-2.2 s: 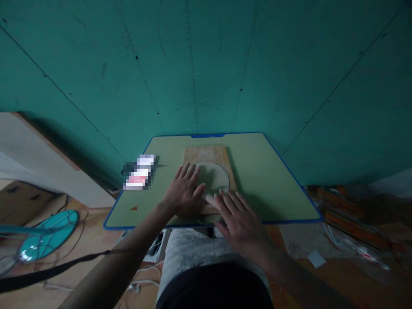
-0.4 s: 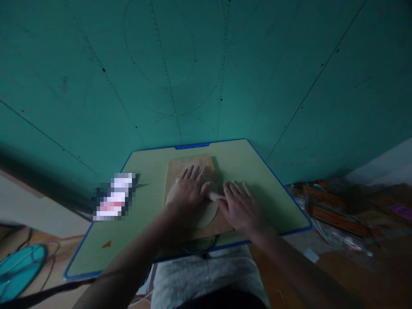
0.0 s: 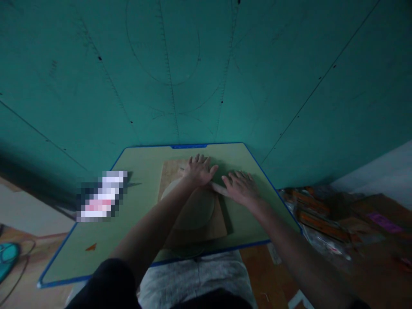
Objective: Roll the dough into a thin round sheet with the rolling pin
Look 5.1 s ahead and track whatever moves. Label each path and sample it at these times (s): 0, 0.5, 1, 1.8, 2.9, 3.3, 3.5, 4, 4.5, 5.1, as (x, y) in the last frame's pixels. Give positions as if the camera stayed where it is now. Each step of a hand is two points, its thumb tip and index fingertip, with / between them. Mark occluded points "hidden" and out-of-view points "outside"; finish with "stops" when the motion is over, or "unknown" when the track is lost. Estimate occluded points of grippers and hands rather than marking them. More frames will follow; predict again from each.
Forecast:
wooden rolling pin: (216, 187) (199, 205) (189, 190) (181, 202) (199, 198) (203, 181) (204, 178) (190, 206) (160, 199) (202, 201)
left hand: (215, 167)/(210, 161) (196, 217)/(193, 196) (188, 194)/(184, 183) (179, 225)/(187, 200) (189, 194)/(190, 183) (201, 167)/(198, 164) (199, 159)/(197, 158) (188, 232)/(187, 208) (150, 212)/(155, 200) (198, 184)/(198, 172)
right hand: (219, 185)/(221, 180) (210, 194)/(215, 180) (193, 164)/(189, 161) (176, 167)/(172, 164) (218, 197)/(215, 193) (214, 177)/(213, 171) (216, 174)/(212, 168) (201, 197)/(205, 178) (152, 173)/(155, 168) (210, 209)/(211, 193)

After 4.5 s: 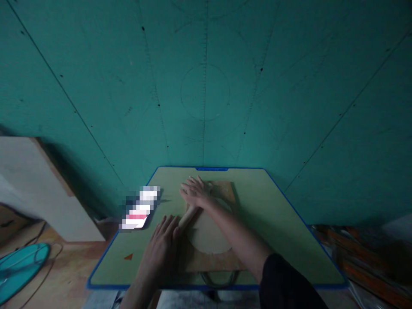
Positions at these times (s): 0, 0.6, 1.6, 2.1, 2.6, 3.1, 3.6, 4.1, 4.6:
wooden rolling pin: (187, 217) (229, 224) (226, 225) (252, 210) (270, 215) (270, 215) (276, 211) (252, 210) (212, 226)
left hand: (176, 230)/(180, 218) (221, 207)/(220, 194) (217, 216)/(214, 200) (206, 182)/(204, 176) (193, 225)/(192, 211) (202, 260)/(200, 232) (211, 274)/(214, 248) (179, 223)/(179, 206) (205, 232)/(203, 221)
right hand: (179, 190)/(181, 186) (233, 235)/(234, 218) (231, 243)/(233, 220) (264, 223)/(260, 218) (244, 232)/(241, 216) (234, 265)/(231, 237) (270, 218)/(272, 203) (265, 216)/(256, 210) (214, 199)/(212, 197)

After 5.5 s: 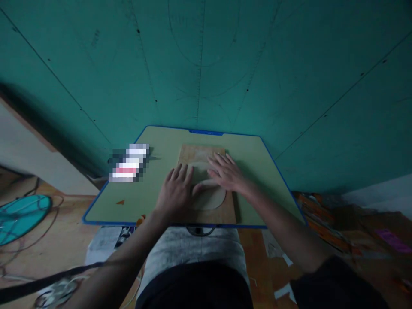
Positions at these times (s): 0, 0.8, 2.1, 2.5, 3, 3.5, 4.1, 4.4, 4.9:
wooden rolling pin: (203, 185) (211, 186) (244, 187) (243, 183) (249, 184) (269, 204) (257, 189) (240, 176) (238, 174)
left hand: (201, 183)/(195, 168) (174, 197)/(178, 185) (195, 195)/(196, 181) (197, 196)/(196, 181) (196, 195)/(195, 181) (207, 188)/(205, 176) (210, 189)/(202, 174) (214, 196)/(197, 176) (213, 198)/(193, 179)
right hand: (207, 170)/(208, 158) (195, 187)/(191, 180) (210, 171)/(209, 170) (208, 170)/(205, 164) (211, 162)/(209, 158) (225, 201)/(225, 188) (229, 175)/(227, 183) (216, 174)/(213, 169) (212, 180)/(207, 169)

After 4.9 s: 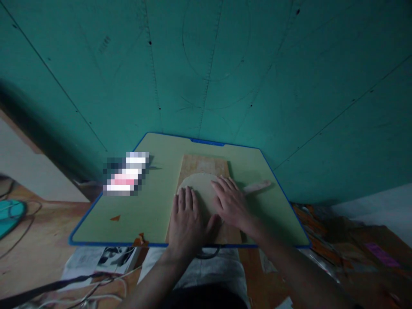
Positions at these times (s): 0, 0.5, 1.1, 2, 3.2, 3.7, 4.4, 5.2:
wooden rolling pin: (243, 191) (240, 189) (227, 186) (230, 186) (213, 208) (205, 190) (205, 220) (198, 230)
left hand: (214, 213)/(193, 192) (200, 212)/(180, 191) (207, 222)/(184, 191) (206, 221)/(183, 191) (156, 208)/(163, 191) (161, 208)/(164, 195) (196, 229)/(203, 217) (191, 224)/(192, 202)
right hand: (214, 194)/(208, 181) (214, 186)/(214, 194) (192, 177)/(191, 167) (194, 167)/(194, 159) (173, 213)/(171, 209) (185, 174)/(187, 167) (219, 215)/(214, 200) (212, 229)/(208, 208)

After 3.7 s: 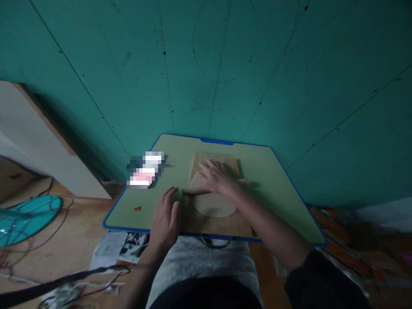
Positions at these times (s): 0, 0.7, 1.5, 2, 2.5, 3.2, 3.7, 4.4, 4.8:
wooden rolling pin: (216, 187) (217, 215) (211, 224) (212, 213) (210, 223) (205, 196) (209, 212) (155, 179) (165, 183)
left hand: (177, 201)/(179, 190) (209, 223)/(215, 212) (204, 217)/(205, 198) (210, 206)/(205, 188) (195, 226)/(198, 205) (202, 175)/(197, 169) (194, 214)/(195, 205) (169, 196)/(162, 192) (160, 188)/(169, 202)
right hand: (197, 172)/(199, 165) (230, 210)/(225, 196) (224, 222)/(220, 203) (219, 206)/(218, 192) (227, 225)/(224, 212) (219, 177)/(218, 170) (229, 213)/(226, 195) (221, 171)/(221, 176) (221, 172)/(221, 173)

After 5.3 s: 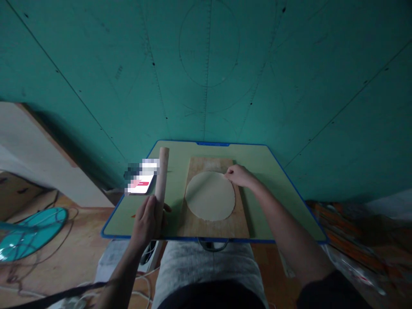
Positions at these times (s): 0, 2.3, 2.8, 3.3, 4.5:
wooden rolling pin: (161, 189) (253, 193) (252, 193) (260, 194) (280, 197)
round sheet of dough: (210, 196) (211, 198) (211, 198) (211, 198) (210, 206)
right hand: (224, 177)/(227, 181) (254, 179)/(249, 188) (253, 179)/(249, 187) (261, 179)/(255, 189) (276, 183)/(272, 193)

